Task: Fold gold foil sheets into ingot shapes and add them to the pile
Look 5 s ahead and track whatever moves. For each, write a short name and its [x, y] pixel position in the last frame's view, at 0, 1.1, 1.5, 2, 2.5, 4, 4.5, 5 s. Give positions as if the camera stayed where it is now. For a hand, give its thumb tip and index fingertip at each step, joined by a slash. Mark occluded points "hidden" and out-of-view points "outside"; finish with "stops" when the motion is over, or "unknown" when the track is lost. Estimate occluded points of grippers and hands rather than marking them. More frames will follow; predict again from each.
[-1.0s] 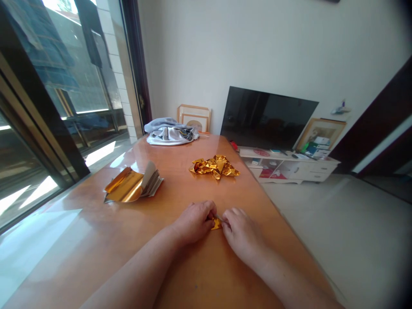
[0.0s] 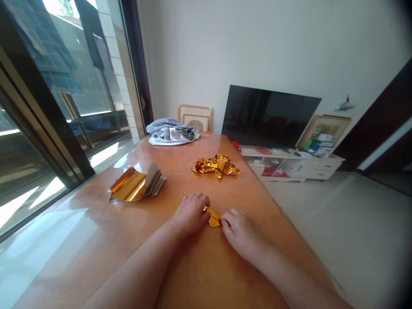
folded gold foil sheet: [214, 218] [221, 219] [238, 238] outside outside outside hidden hidden
left hand: [207, 213]/[209, 210] [216, 213]/[213, 200] [219, 192]/[223, 201] outside unknown
right hand: [226, 222]/[224, 226] [227, 216]/[226, 223] [251, 243]/[246, 249] outside outside outside unknown

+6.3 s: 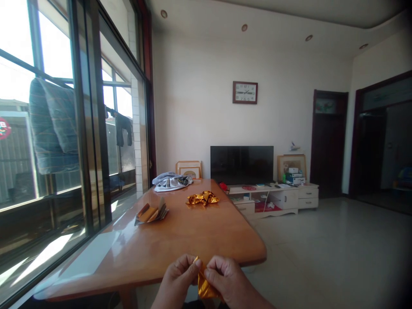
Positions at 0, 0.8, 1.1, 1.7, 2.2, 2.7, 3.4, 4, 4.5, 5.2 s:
folded gold foil sheet: [204, 281] [204, 283] [203, 282] [204, 282] [205, 286] [208, 275] [204, 258] [203, 260] [202, 261] [208, 275]
left hand: [202, 260]/[201, 276] [199, 259]/[195, 278] [199, 257]/[196, 277] [201, 260]/[199, 269] [204, 261]/[202, 272] [203, 259]/[200, 262] [204, 262]/[203, 263] [206, 259]/[203, 264] stops
right hand: [204, 270]/[213, 281] [204, 272]/[212, 282] [205, 271]/[211, 281] [204, 272]/[211, 281] [207, 268]/[209, 276] [211, 260]/[213, 271] [209, 262]/[210, 270] [210, 265]/[208, 273] [209, 266]/[208, 276] [211, 264]/[210, 274]

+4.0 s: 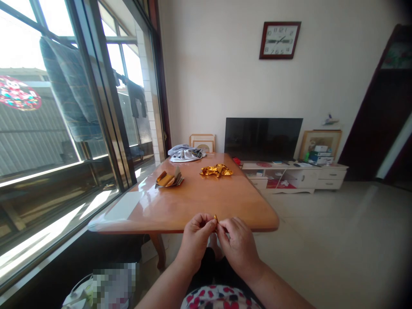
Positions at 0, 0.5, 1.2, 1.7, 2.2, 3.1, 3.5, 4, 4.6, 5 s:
folded gold foil sheet: [216, 221] [215, 222] [220, 234] [219, 240] [212, 232] [222, 237] [224, 234] [221, 226] [219, 216] [220, 215]
left hand: [219, 221]/[216, 225] [218, 220]/[214, 225] [216, 222]/[214, 226] [217, 221]/[217, 229] [211, 217]/[209, 224] [220, 232]/[227, 232] [222, 233]/[228, 234] [222, 222]/[220, 228] [220, 218]/[220, 217] [222, 218]/[222, 216]
right hand: [222, 226]/[220, 232] [221, 227]/[219, 234] [223, 226]/[222, 233] [220, 227]/[222, 235] [218, 229]/[221, 238] [225, 234]/[228, 241] [229, 227]/[226, 230] [233, 212]/[231, 211] [225, 218]/[222, 217] [226, 216]/[223, 220]

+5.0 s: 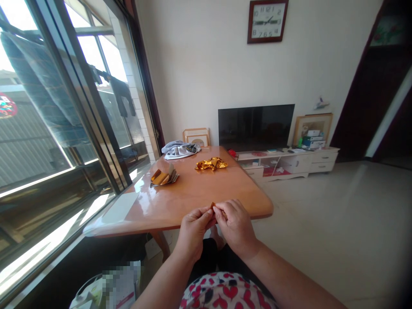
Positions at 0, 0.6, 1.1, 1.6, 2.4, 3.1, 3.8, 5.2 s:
folded gold foil sheet: [213, 209] [215, 208] [215, 210] [217, 213] [220, 217] [221, 221] [224, 217] [217, 212]
left hand: [215, 211]/[216, 209] [217, 212]/[219, 210] [216, 212]/[218, 211] [219, 214]/[220, 212] [220, 214]/[218, 223] [221, 216]/[220, 223] [217, 219]/[219, 223] [205, 217]/[213, 212]
right hand: [219, 208]/[216, 212] [218, 209]/[218, 212] [217, 207]/[217, 210] [219, 206]/[221, 208] [225, 204]/[226, 212] [225, 205]/[226, 211] [231, 201]/[232, 207] [226, 207]/[228, 207]

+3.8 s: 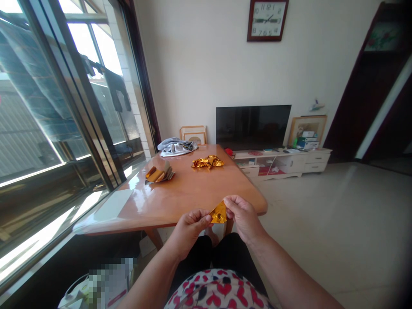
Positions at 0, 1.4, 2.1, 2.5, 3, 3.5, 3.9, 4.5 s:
folded gold foil sheet: [219, 215] [212, 210] [213, 210] [210, 204] [207, 205] stops
left hand: [213, 217]/[214, 221] [201, 215]/[209, 210] [200, 216]/[209, 208] [202, 212]/[206, 205] [201, 210]/[198, 203] [200, 209]/[197, 205] [199, 210]/[195, 201] [201, 210]/[200, 203]
right hand: [227, 199]/[227, 205] [221, 205]/[224, 205] [222, 212]/[222, 209] [220, 207]/[221, 205] [218, 207]/[219, 207] [217, 210]/[217, 209] [216, 209]/[217, 204] [215, 209]/[213, 205]

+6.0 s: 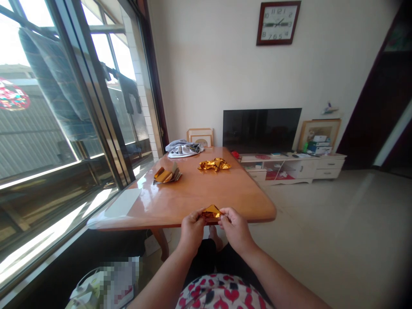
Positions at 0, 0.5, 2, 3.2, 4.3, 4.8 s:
right hand: [221, 217]/[219, 213] [221, 217]/[218, 214] [222, 217]/[218, 215] [221, 224]/[220, 223] [222, 216]/[222, 224] [218, 218]/[216, 218]

